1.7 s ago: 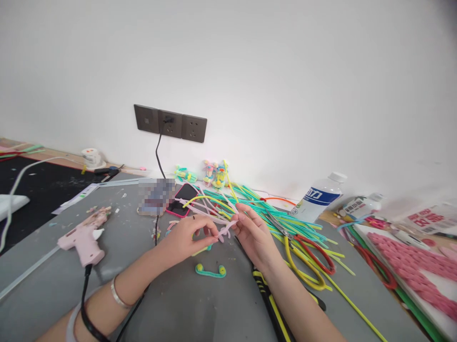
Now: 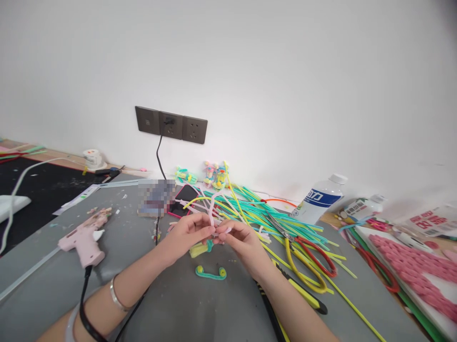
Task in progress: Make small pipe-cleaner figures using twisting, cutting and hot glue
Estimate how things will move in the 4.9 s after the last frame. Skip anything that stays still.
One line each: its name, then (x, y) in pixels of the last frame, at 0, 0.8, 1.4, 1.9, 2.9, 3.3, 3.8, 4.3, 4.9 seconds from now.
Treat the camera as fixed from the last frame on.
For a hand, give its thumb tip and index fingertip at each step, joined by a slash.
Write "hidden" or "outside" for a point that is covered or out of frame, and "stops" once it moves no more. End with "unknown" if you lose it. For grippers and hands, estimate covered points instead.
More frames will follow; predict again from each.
pale pink pipe cleaner piece: (214, 224) (223, 232) (221, 228) (219, 227) (221, 231) (222, 231) (221, 238) (217, 239) (214, 238)
left hand: (219, 227)/(215, 233) (219, 242)/(221, 237) (216, 238)/(216, 242) (210, 230)/(209, 238) (219, 235)/(217, 235) (216, 236)/(217, 242) (225, 250)/(216, 253) (222, 248)/(212, 251) (220, 230)/(207, 240)
right hand: (219, 235)/(218, 234) (225, 226)/(222, 226) (226, 225)/(222, 225) (227, 225)/(221, 225) (225, 229)/(225, 229) (226, 226)/(226, 230) (219, 236)/(218, 244) (221, 233)/(221, 237) (221, 237)/(221, 242)

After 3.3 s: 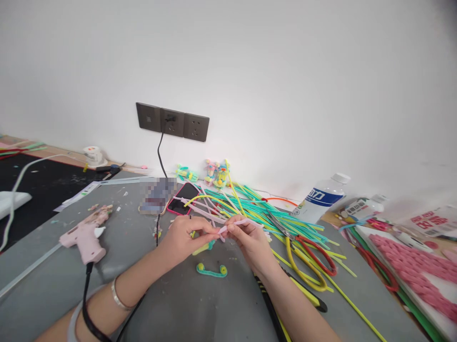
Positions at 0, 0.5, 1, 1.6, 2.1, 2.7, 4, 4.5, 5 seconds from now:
pale pink pipe cleaner piece: (224, 229) (222, 236) (218, 237) (215, 236) (211, 229) (214, 232) (218, 230) (217, 235) (218, 234)
left hand: (217, 234)/(218, 240) (226, 248)/(217, 251) (224, 246)/(213, 249) (222, 228)/(208, 238) (216, 219)/(208, 227) (220, 224)/(208, 232) (222, 228)/(222, 228) (222, 232)/(214, 240) (221, 231)/(215, 239)
right hand: (227, 224)/(227, 228) (221, 234)/(219, 242) (222, 232)/(222, 235) (222, 235)/(222, 240) (219, 233)/(213, 233) (213, 240)/(220, 247) (216, 238)/(220, 245) (228, 227)/(232, 241) (224, 231)/(230, 245)

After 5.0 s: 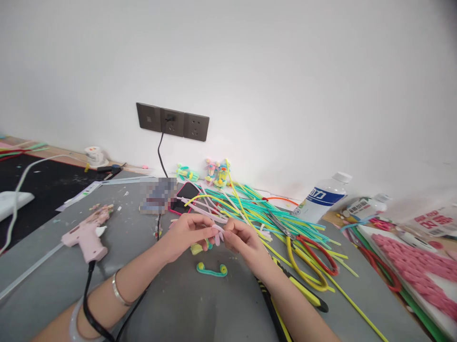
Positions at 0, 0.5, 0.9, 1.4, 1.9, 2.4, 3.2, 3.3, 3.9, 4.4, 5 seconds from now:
left hand: (221, 230)/(216, 238) (221, 226)/(217, 238) (215, 219)/(215, 232) (219, 226)/(218, 233) (215, 220)/(215, 227) (214, 219)/(216, 227) (218, 225)/(216, 225) (218, 225)/(216, 224) (221, 236)/(216, 242) (222, 231)/(215, 238) (222, 226)/(215, 236)
right hand: (224, 230)/(231, 244) (218, 238)/(228, 251) (212, 240)/(225, 255) (226, 226)/(228, 249) (218, 232)/(221, 243) (217, 234)/(218, 236) (218, 231)/(220, 236) (218, 229)/(221, 235) (218, 235)/(222, 239) (220, 230)/(221, 236) (214, 232)/(217, 243)

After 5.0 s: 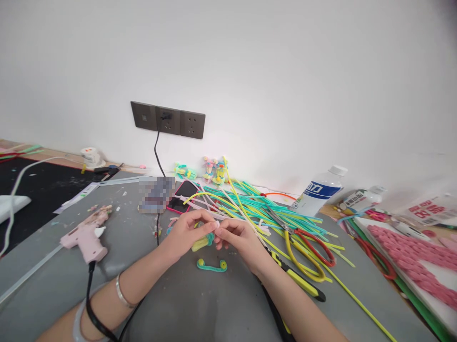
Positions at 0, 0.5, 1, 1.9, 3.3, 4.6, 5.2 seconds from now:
pale pink pipe cleaner piece: (217, 225) (220, 235) (218, 234) (220, 232) (220, 228) stops
left hand: (220, 223)/(214, 233) (223, 231)/(213, 242) (222, 234)/(209, 244) (222, 233)/(219, 241) (211, 224)/(221, 223) (215, 225)/(215, 225) (217, 219)/(214, 221)
right hand: (213, 229)/(217, 239) (218, 239)/(218, 227) (219, 236)/(215, 235) (223, 228)/(222, 231) (224, 226)/(222, 227) (231, 221)/(228, 224) (228, 222)/(228, 226)

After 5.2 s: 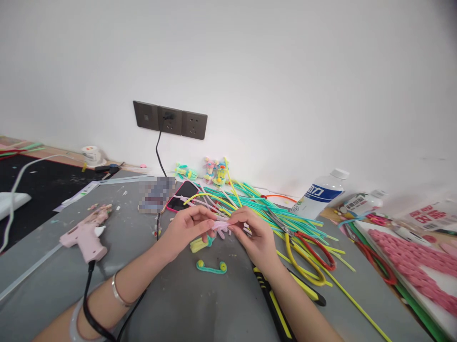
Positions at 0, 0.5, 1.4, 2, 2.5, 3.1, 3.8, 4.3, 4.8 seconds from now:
left hand: (217, 220)/(215, 222) (224, 230)/(217, 232) (219, 227)/(217, 229) (221, 239)/(218, 239) (222, 235)/(215, 241) (222, 224)/(213, 235) (222, 232)/(217, 237) (221, 241)/(215, 246) (221, 243)/(213, 248)
right hand: (229, 224)/(228, 227) (230, 224)/(227, 226) (220, 225)/(223, 228) (228, 220)/(232, 222) (217, 230)/(221, 231) (222, 221)/(223, 229) (219, 225)/(224, 231) (218, 227)/(220, 232) (217, 226)/(220, 232)

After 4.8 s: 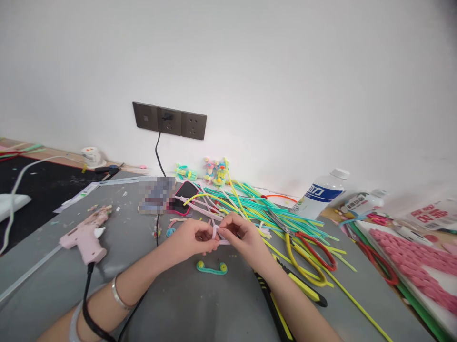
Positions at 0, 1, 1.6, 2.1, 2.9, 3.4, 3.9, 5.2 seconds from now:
pale pink pipe cleaner piece: (217, 234) (216, 223) (215, 229) (217, 232) (215, 243) (208, 252) (207, 242) (210, 244)
left hand: (221, 244)/(213, 249) (210, 222)/(208, 231) (214, 229)/(209, 239) (218, 232)/(210, 243) (220, 250)/(212, 254) (220, 247)/(215, 256) (220, 234)/(205, 246) (221, 237)/(212, 253)
right hand: (217, 227)/(220, 233) (225, 222)/(229, 231) (220, 228)/(216, 228) (220, 233)/(219, 233) (219, 239)/(218, 241) (215, 242)/(214, 245) (219, 230)/(222, 237) (215, 242)/(220, 242)

